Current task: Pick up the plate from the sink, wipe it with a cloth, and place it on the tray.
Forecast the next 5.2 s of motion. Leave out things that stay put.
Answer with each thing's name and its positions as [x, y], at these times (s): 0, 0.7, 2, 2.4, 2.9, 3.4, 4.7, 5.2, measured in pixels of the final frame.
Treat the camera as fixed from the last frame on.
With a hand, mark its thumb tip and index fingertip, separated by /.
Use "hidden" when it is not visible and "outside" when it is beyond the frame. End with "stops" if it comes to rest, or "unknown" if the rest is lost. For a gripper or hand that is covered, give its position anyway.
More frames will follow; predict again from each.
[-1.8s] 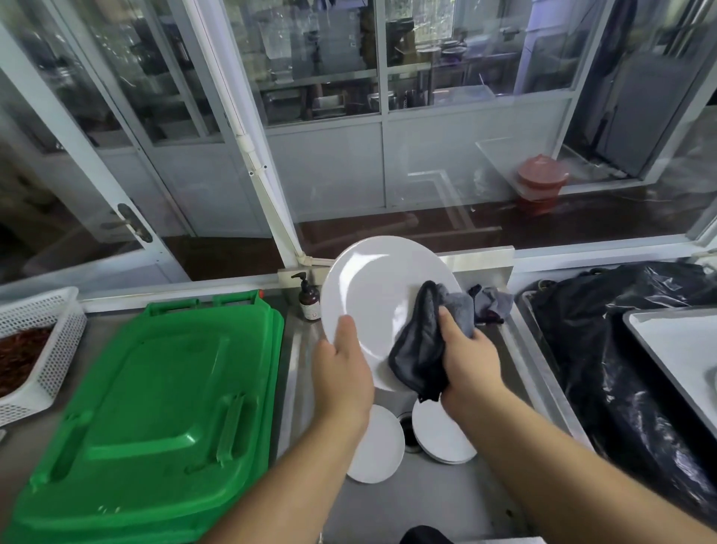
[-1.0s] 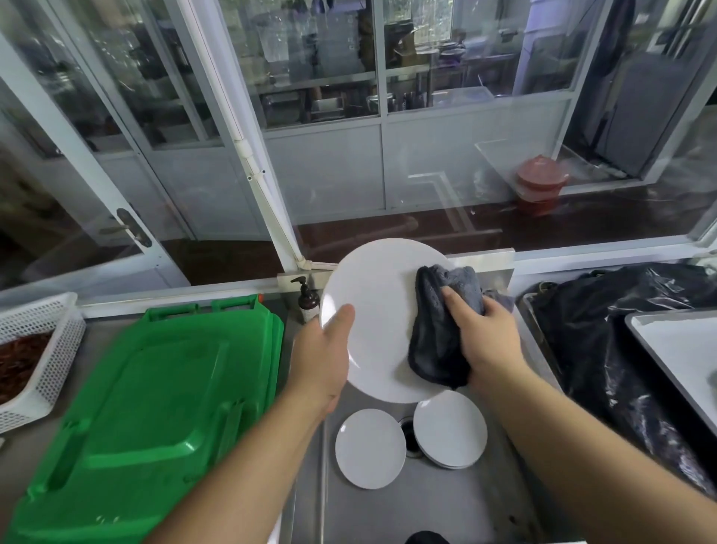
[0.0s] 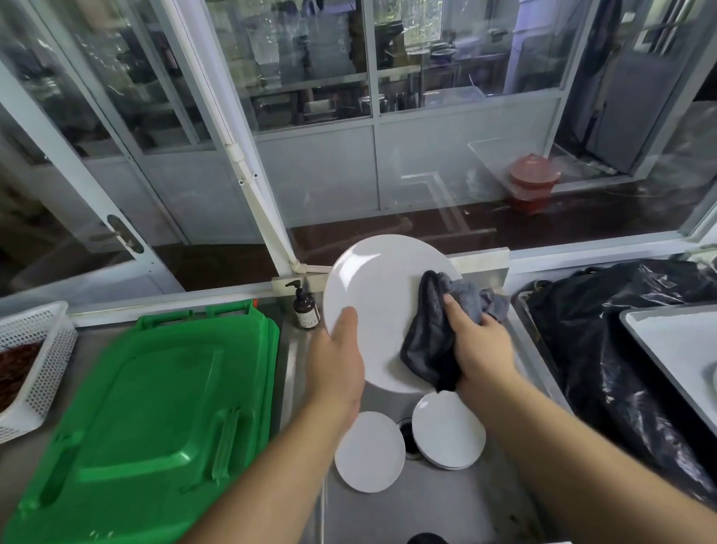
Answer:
white round plate: [394, 312] [416, 315] [408, 319] [417, 314] [396, 318] [390, 332] [380, 302] [397, 327]
dark grey and purple cloth: [436, 329] [463, 315] [426, 288] [436, 306] [446, 328] [470, 331] [445, 328] [472, 317]
left hand: [353, 309]/[364, 308] [372, 335]/[387, 320] [414, 366]/[410, 306] [414, 385]/[404, 302] [410, 384]/[411, 315] [330, 311]/[350, 309] [329, 296]/[336, 287] [335, 295]/[353, 292]
right hand: [444, 295]/[442, 306] [454, 280]/[455, 293] [423, 272]/[440, 242] [425, 274]/[413, 297] [431, 303]/[428, 305] [447, 303]/[428, 312] [436, 285]/[418, 293] [447, 281]/[426, 298]

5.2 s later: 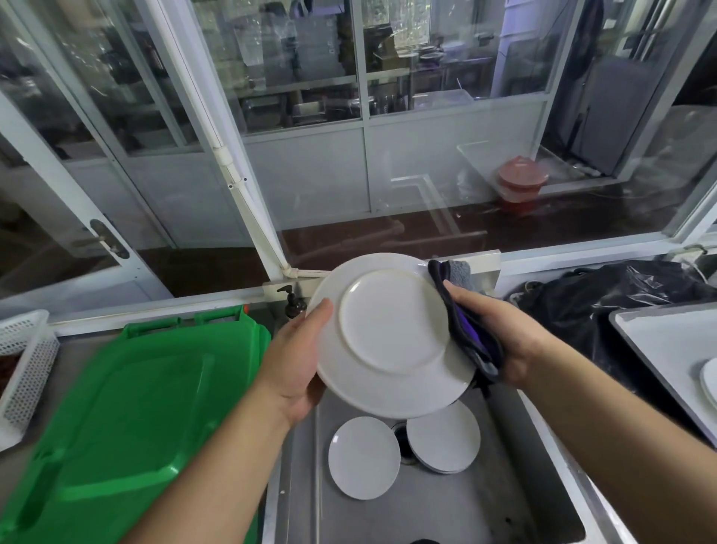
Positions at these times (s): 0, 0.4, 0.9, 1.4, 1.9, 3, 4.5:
white round plate: [392, 334] [377, 309] [382, 331] [380, 318] [378, 305] [366, 290] [409, 329]
dark grey and purple cloth: [467, 323] [435, 340] [457, 321] [456, 327] [443, 327] [406, 316] [411, 274]
left hand: [328, 302]/[347, 299] [336, 311]/[340, 297] [322, 299]/[341, 299] [328, 314]/[345, 302] [331, 303]/[343, 290] [371, 322]/[384, 305] [411, 363]/[416, 355]
right hand: [442, 287]/[421, 305] [434, 295]/[414, 303] [434, 284]/[417, 299] [440, 287]/[425, 298] [437, 281]/[429, 298] [388, 337]/[390, 284] [405, 246]/[389, 240]

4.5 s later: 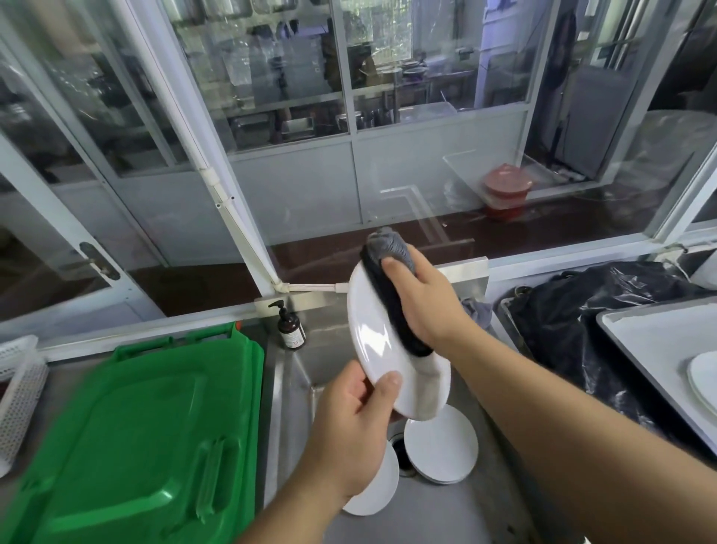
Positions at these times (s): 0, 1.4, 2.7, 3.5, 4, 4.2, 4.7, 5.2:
white round plate: [392, 340] [409, 355] outside hidden hidden hidden hidden outside
dark grey and purple cloth: [393, 286] [476, 369] outside hidden hidden hidden hidden outside
left hand: [394, 374]/[400, 366] [331, 363]/[340, 354] [598, 511]/[608, 502] unknown
right hand: [385, 259]/[370, 254] [445, 344]/[437, 344] outside unknown

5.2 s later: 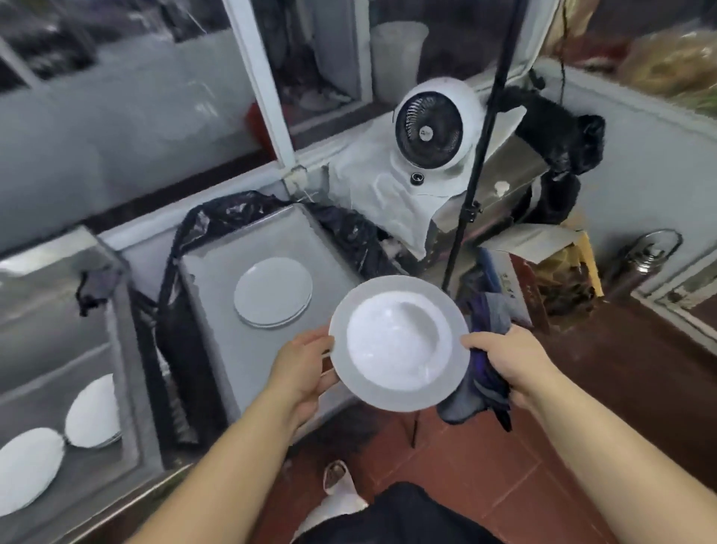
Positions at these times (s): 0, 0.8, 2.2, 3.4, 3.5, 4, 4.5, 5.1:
white round plate: [399, 343] [310, 329] [284, 312] [295, 278] stops
dark grey and purple cloth: [482, 368] [339, 296] [321, 280] [69, 510] outside outside outside outside
left hand: [335, 347]/[345, 332] [237, 334]/[241, 319] [222, 307]/[231, 309] outside outside outside outside outside
right hand: [462, 336]/[466, 331] [323, 292]/[329, 286] [307, 269]/[319, 271] [90, 503]/[85, 490] outside/[35, 526] outside outside outside

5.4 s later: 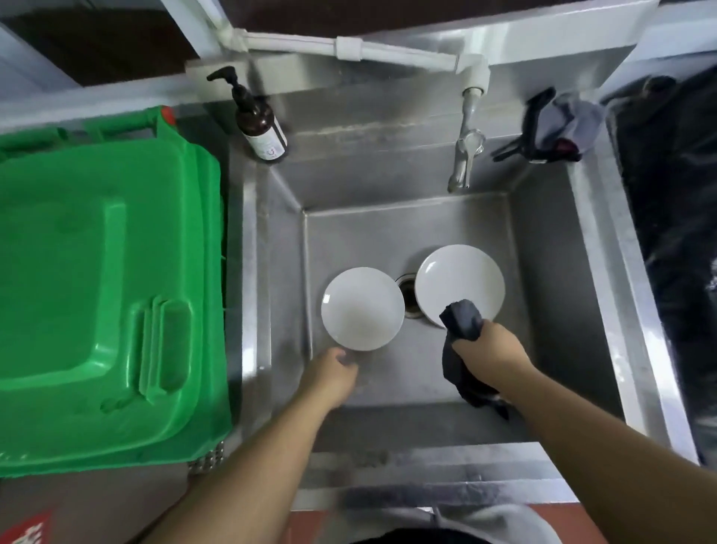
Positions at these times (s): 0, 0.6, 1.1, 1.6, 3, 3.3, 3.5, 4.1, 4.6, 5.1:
dark grey and purple cloth: [463, 348] [429, 345] [443, 349] [442, 360] [586, 362] [606, 127] [640, 143] [561, 82] [629, 203] [617, 206]
white round plate: [363, 308] [362, 309] [362, 309] [350, 315] [585, 328] [546, 311] [502, 195] [540, 265] [484, 158] [459, 172]
left hand: [354, 362]/[345, 352] [348, 345]/[348, 342] [343, 349]/[347, 340] [342, 331]/[339, 325] [535, 430]/[552, 338] [521, 421]/[558, 286] [496, 358]/[486, 180] [519, 394]/[531, 216] [476, 340]/[476, 158] [376, 144]/[408, 171]
right hand: [467, 340]/[469, 347] [431, 337]/[434, 342] [443, 340]/[446, 339] [446, 346]/[449, 335] [523, 382]/[489, 285] [589, 126]/outside [598, 127]/[597, 61] [508, 116]/outside [654, 77]/[595, 112] [669, 52]/[609, 110]

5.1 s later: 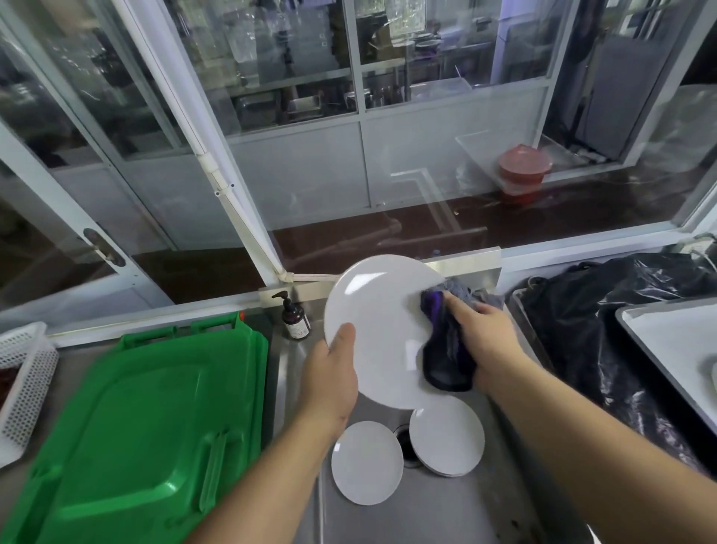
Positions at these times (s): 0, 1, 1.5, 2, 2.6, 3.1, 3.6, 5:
dark grey and purple cloth: [448, 339] [448, 346] [465, 355] [432, 359] [449, 338] [441, 365] [434, 361] [435, 330]
white round plate: [392, 331] [395, 337] [406, 349] [389, 328] [391, 342] [396, 336] [395, 329] [412, 332]
left hand: [349, 323]/[364, 330] [343, 323]/[357, 344] [365, 325]/[367, 328] [343, 323]/[356, 331] [340, 308]/[351, 317] [352, 332]/[366, 330] [351, 345]/[366, 361] [410, 392]/[412, 330]
right hand: [439, 292]/[436, 306] [447, 301]/[442, 314] [453, 308]/[448, 318] [441, 319]/[434, 321] [436, 291]/[431, 300] [445, 323]/[439, 330] [441, 321]/[438, 336] [433, 284]/[412, 310]

